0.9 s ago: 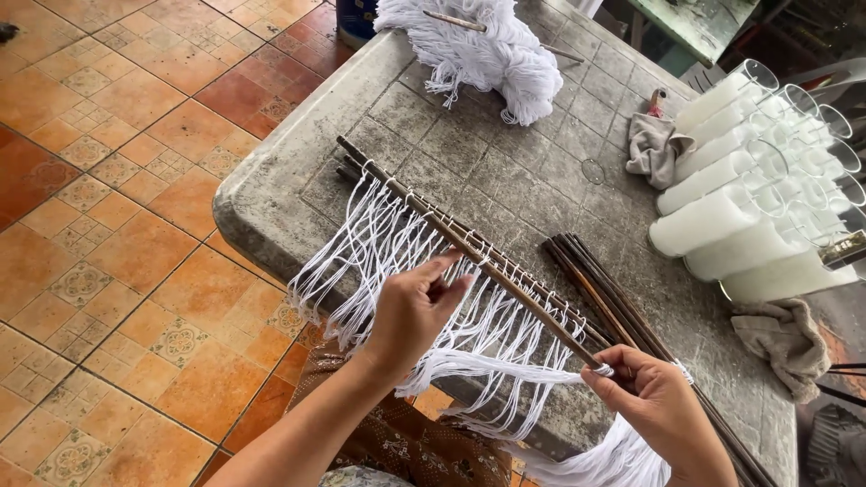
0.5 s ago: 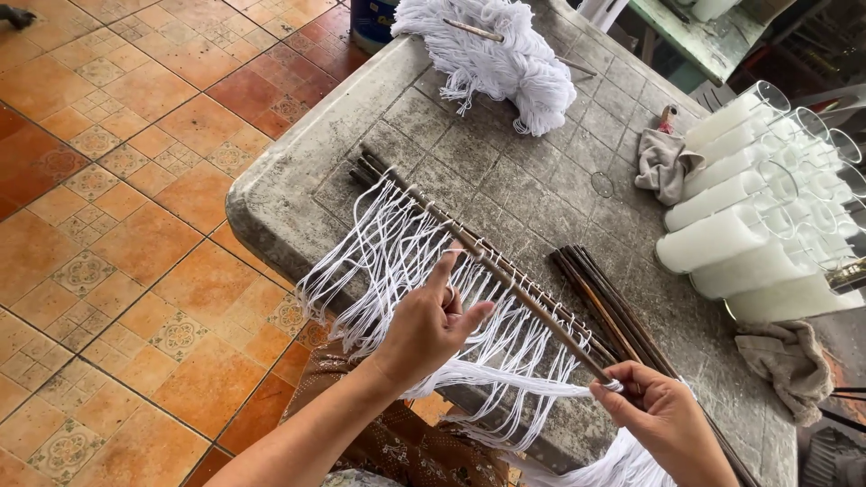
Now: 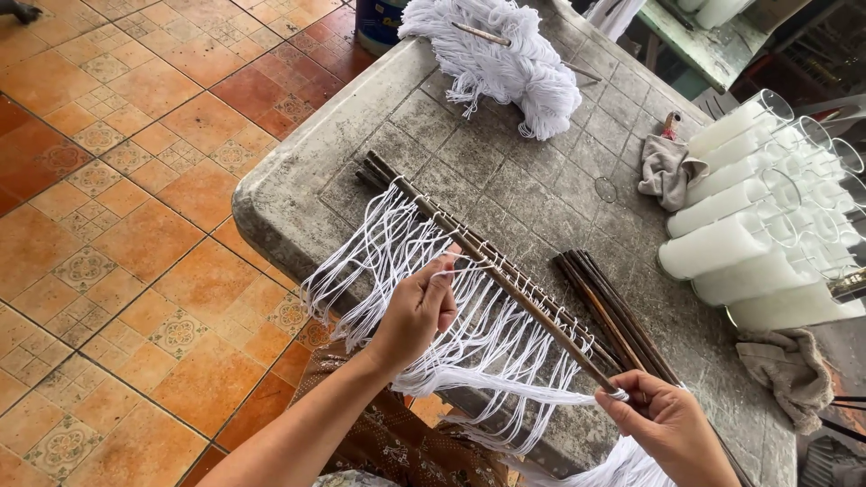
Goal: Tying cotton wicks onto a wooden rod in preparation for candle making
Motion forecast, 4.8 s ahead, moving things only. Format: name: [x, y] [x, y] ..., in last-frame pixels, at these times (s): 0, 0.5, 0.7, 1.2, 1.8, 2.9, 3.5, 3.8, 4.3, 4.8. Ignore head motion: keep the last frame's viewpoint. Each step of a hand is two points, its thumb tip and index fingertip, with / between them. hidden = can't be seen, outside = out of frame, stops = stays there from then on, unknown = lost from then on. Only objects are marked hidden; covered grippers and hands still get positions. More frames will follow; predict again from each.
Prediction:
wooden rod with looped white cotton wicks: [495, 275] [504, 246] [470, 241] [484, 232] [495, 220] [475, 217] [459, 226] [457, 235] [443, 244] [448, 249]
left hand: [450, 279]/[464, 288] [474, 317]/[460, 283] [535, 377]/[541, 358] [552, 382]/[549, 382] [554, 356]/[544, 367] [550, 365]/[556, 362] [545, 354]/[544, 366] [534, 341]/[536, 339] [514, 330]/[506, 321] [506, 329]/[504, 326]
right hand: [599, 400]/[600, 398] [604, 388]/[600, 375] [579, 384]/[576, 373] [584, 381]/[583, 375] [581, 383]/[582, 381] [573, 377]/[572, 377] [561, 379]/[561, 381] [564, 385]/[570, 391] [563, 389]/[578, 395] [562, 388]/[569, 400]

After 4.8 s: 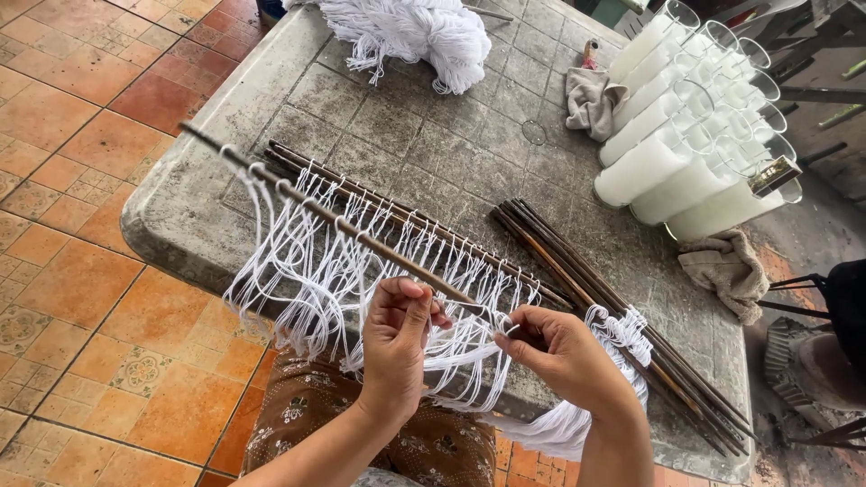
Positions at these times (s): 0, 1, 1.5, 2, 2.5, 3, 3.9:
wooden rod with looped white cotton wicks: [352, 229] [396, 219] [382, 228] [400, 218] [411, 210] [344, 212] [347, 204]
left hand: [424, 298]/[420, 295] [434, 295]/[444, 292] [457, 308]/[430, 263] [423, 290]/[427, 259] [415, 301]/[401, 273] [449, 284]/[460, 278] [378, 259]/[402, 261]
right hand: [493, 343]/[503, 353] [519, 339]/[525, 348] [511, 340]/[515, 345] [524, 337]/[527, 338] [524, 336]/[526, 322] [535, 350]/[521, 333] [501, 337]/[501, 332]

